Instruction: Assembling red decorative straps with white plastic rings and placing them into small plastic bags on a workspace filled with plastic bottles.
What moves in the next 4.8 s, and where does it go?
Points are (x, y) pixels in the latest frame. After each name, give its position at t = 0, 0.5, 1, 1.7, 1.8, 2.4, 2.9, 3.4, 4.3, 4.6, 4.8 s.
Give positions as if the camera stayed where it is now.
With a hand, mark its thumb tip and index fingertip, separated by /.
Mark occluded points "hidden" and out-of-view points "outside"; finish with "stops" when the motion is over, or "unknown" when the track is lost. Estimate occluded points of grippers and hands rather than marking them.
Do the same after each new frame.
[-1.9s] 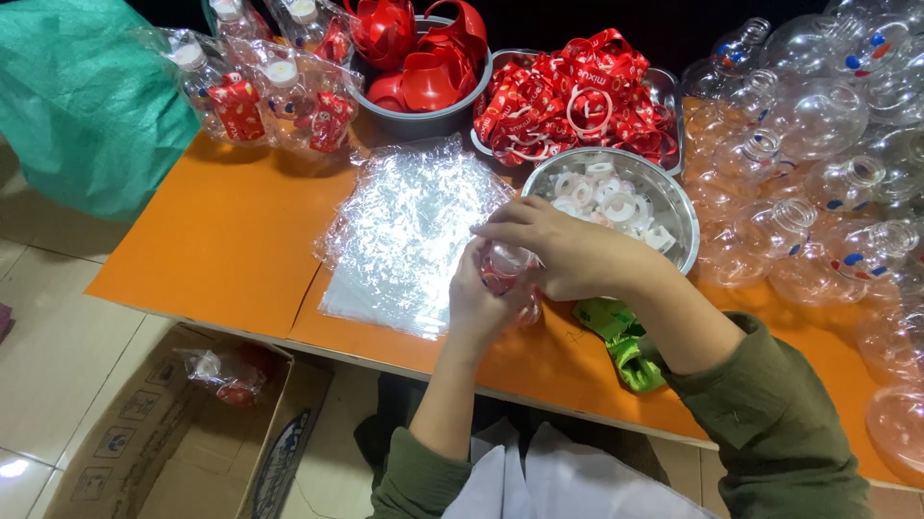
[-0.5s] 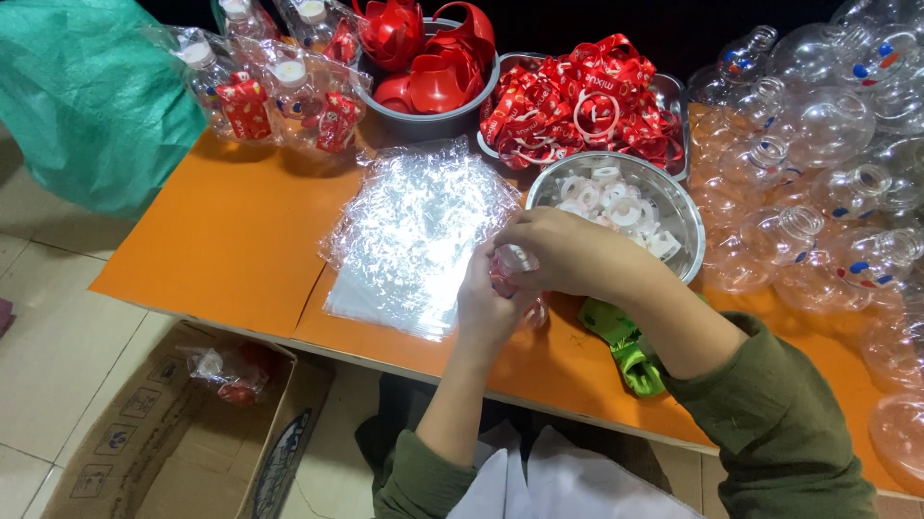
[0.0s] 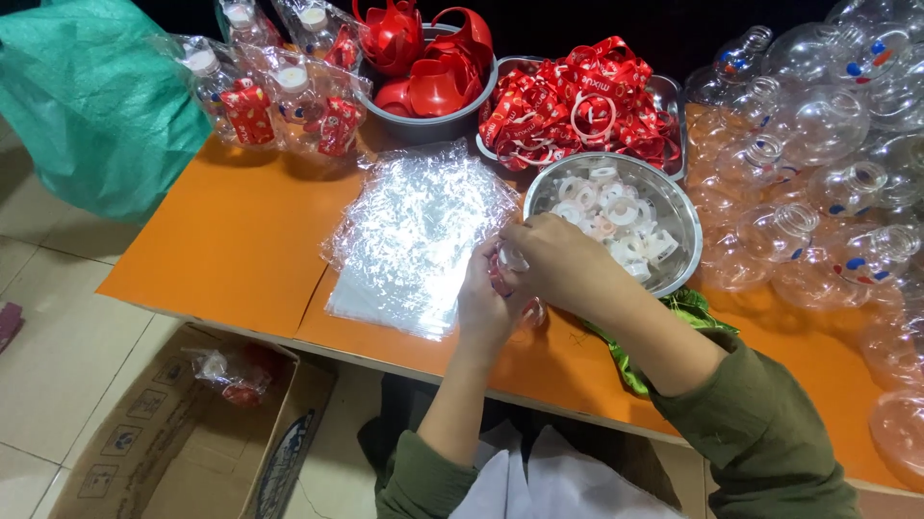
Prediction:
red printed strap with white ring: (593, 114) (593, 114) (593, 114) (593, 114) (593, 114) (599, 113) (624, 109) (660, 176) (629, 259) (625, 273) (611, 300)
left hand: (541, 273)/(506, 241) (552, 310)/(511, 236) (568, 346)/(563, 336) (652, 247)/(654, 243) (642, 211)/(639, 204) (635, 188)/(603, 165) (636, 183)/(595, 144) (642, 199)/(634, 173) (607, 293)/(625, 274) (595, 292)/(615, 285) (575, 297)/(594, 298)
right hand: (513, 287)/(510, 252) (536, 291)/(536, 205) (645, 373)/(658, 312) (679, 302)/(675, 283) (677, 246)/(676, 246) (612, 152)/(609, 129) (632, 127)/(627, 118) (682, 192)/(692, 145) (678, 269)/(637, 251) (643, 315)/(640, 265) (624, 311)/(620, 273)

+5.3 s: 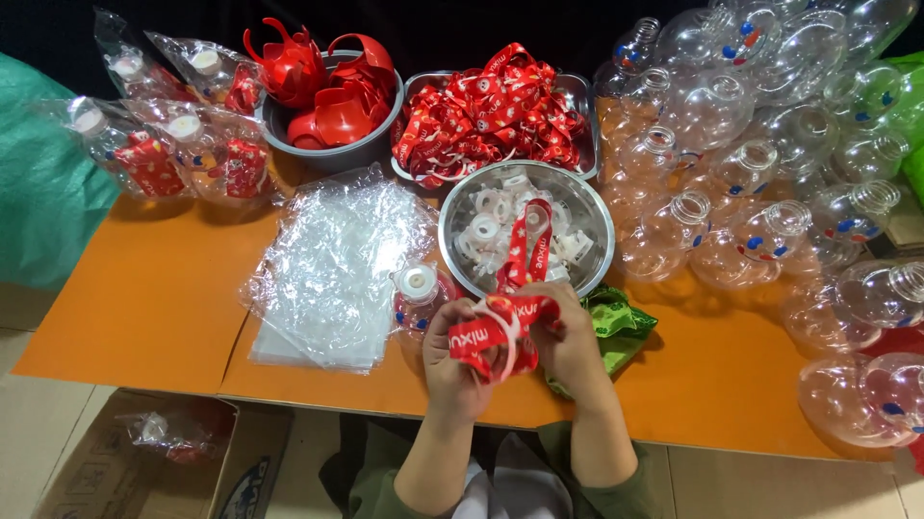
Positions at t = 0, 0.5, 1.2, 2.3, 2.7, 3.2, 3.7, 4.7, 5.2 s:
red printed strap with white ring: (505, 323) (535, 313) (514, 307) (544, 320) (559, 320) (584, 317) (573, 315) (538, 328) (531, 333)
left hand: (478, 329)/(469, 316) (491, 309)/(491, 299) (481, 314)/(480, 325) (541, 359)/(525, 367) (578, 401)/(546, 294) (540, 355)/(512, 305) (531, 363)/(527, 348) (509, 325)/(509, 327) (481, 320)/(491, 319)
right hand: (524, 310)/(512, 296) (591, 304)/(587, 297) (535, 372)/(537, 298) (568, 279)/(568, 280) (621, 278)/(597, 276) (684, 280)/(661, 283) (638, 271)/(619, 272) (583, 279)/(565, 257) (568, 281)/(560, 274)

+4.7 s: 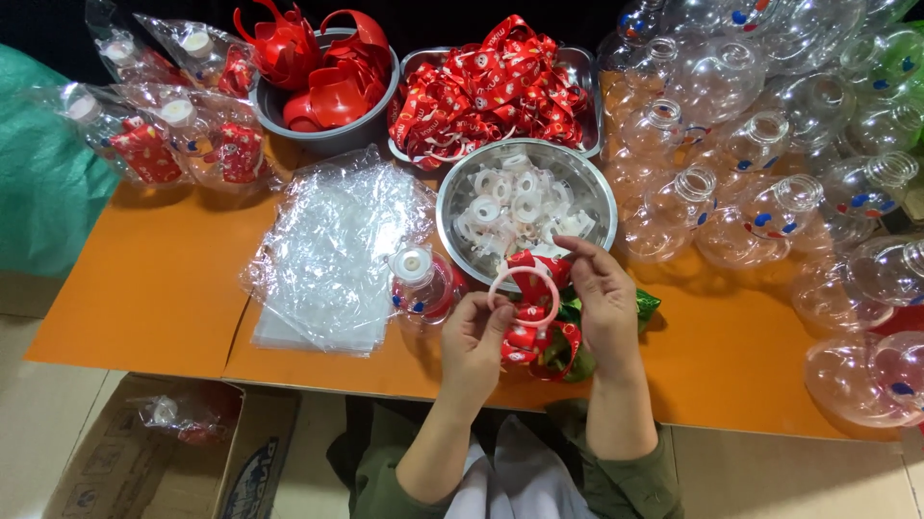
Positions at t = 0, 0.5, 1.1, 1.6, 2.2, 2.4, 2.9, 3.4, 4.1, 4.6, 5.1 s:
red printed strap with white ring: (533, 310) (525, 314) (519, 319) (538, 294) (538, 274) (536, 280) (531, 290) (537, 284) (526, 322) (520, 316) (519, 316)
left hand: (507, 307)/(506, 309) (477, 302)/(488, 301) (476, 294)/(488, 289) (527, 303)/(527, 291) (547, 313)/(510, 268) (546, 313)/(528, 299) (489, 315)/(492, 303) (500, 317)/(492, 281) (483, 286)/(506, 311) (466, 271)/(499, 267) (471, 262)/(501, 276)
right hand: (582, 259)/(564, 237) (566, 261)/(558, 254) (555, 271)/(527, 259) (560, 237)/(549, 246) (568, 212)/(562, 218) (563, 213)/(557, 222) (573, 200)/(567, 237) (574, 200)/(566, 232) (511, 283)/(507, 271) (538, 269)/(529, 258) (525, 298)/(521, 299)

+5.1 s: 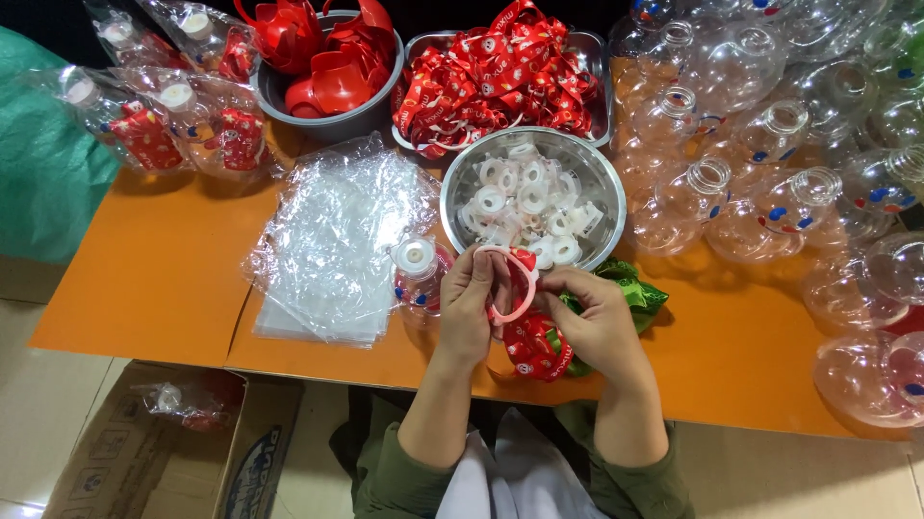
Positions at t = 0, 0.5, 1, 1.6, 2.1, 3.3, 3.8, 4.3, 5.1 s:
red printed strap with white ring: (524, 311) (525, 314) (538, 296) (534, 300) (533, 303) (529, 309) (525, 305) (531, 309) (530, 284)
left hand: (476, 256)/(506, 271) (479, 258)/(506, 277) (493, 267)/(517, 283) (499, 272)/(530, 288) (499, 272)/(531, 277) (499, 270)/(522, 274) (495, 247)/(504, 242) (502, 250)/(507, 238) (522, 286)/(514, 278)
right hand: (530, 293)/(526, 294) (542, 278)/(538, 248) (562, 233)/(553, 213) (543, 251)/(576, 214) (543, 245)/(566, 232) (513, 300)/(529, 261) (521, 280)/(519, 286) (549, 252)/(538, 229) (562, 197)/(550, 199)

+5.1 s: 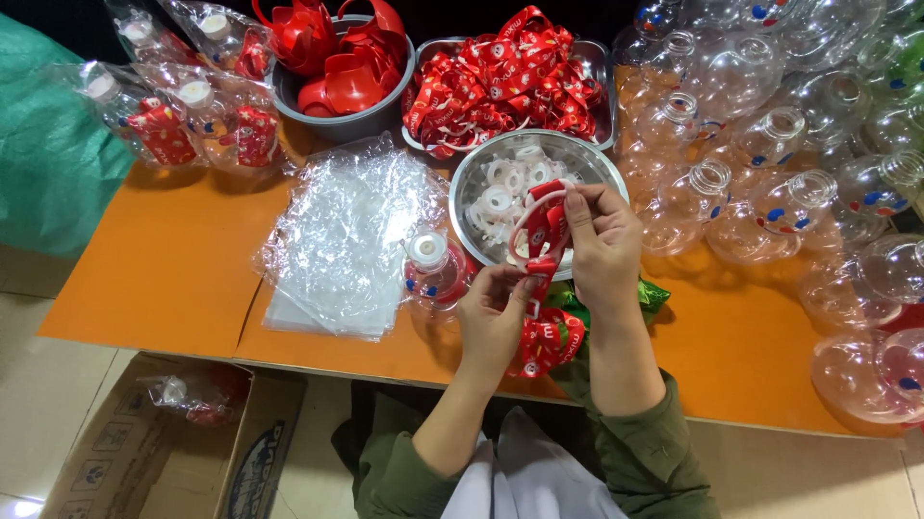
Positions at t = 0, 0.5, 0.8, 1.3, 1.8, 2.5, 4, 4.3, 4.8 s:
red printed strap with white ring: (543, 277) (540, 289) (533, 307) (540, 307) (536, 300) (539, 303) (529, 298) (545, 304) (550, 269)
left hand: (534, 280)/(527, 272) (529, 283)/(531, 276) (514, 269)/(520, 261) (527, 277)/(526, 270) (529, 277)/(525, 276) (545, 296)/(538, 300) (509, 280)/(529, 280) (535, 287)/(545, 286) (534, 295)/(535, 291)
right hand: (576, 193)/(564, 195) (555, 209)/(547, 199) (530, 278)/(537, 256) (550, 234)/(542, 260) (554, 254)/(553, 245) (574, 265)/(560, 276) (572, 272)/(556, 277) (555, 262)/(546, 252) (580, 183)/(580, 175)

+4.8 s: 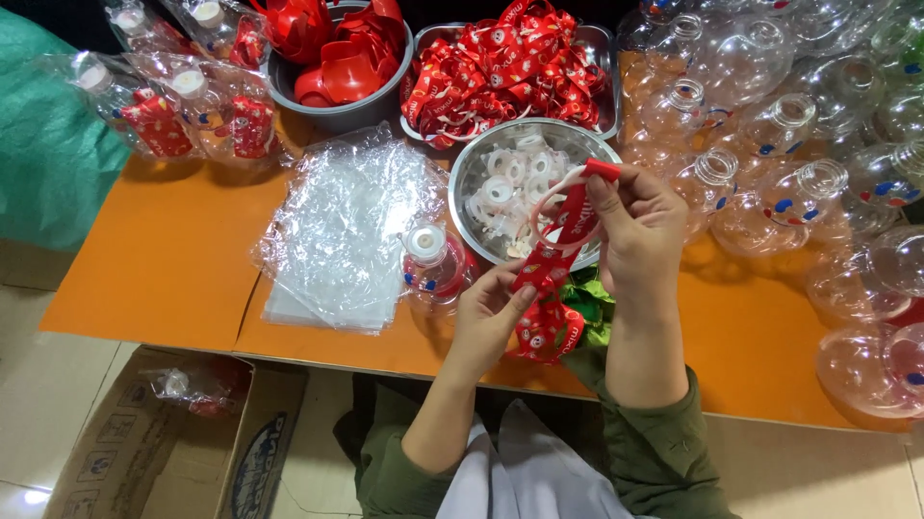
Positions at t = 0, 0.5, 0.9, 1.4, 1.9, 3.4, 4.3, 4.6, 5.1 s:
red printed strap with white ring: (553, 262) (547, 259) (543, 260) (539, 266) (541, 275) (543, 297) (511, 267) (514, 271) (535, 275)
left hand: (536, 288)/(537, 284) (523, 281)/(525, 306) (516, 291)/(519, 302) (538, 285)/(505, 238) (526, 222)/(531, 206) (515, 235)/(551, 276) (438, 208)/(482, 187) (452, 207)/(499, 193) (486, 218)/(526, 203)
right hand: (584, 174)/(583, 165) (586, 158)/(586, 149) (583, 167)/(579, 146) (576, 181)/(578, 167) (564, 225)/(582, 179) (560, 285)/(553, 317) (541, 303)/(535, 311) (568, 280)/(590, 261) (562, 297)/(557, 289)

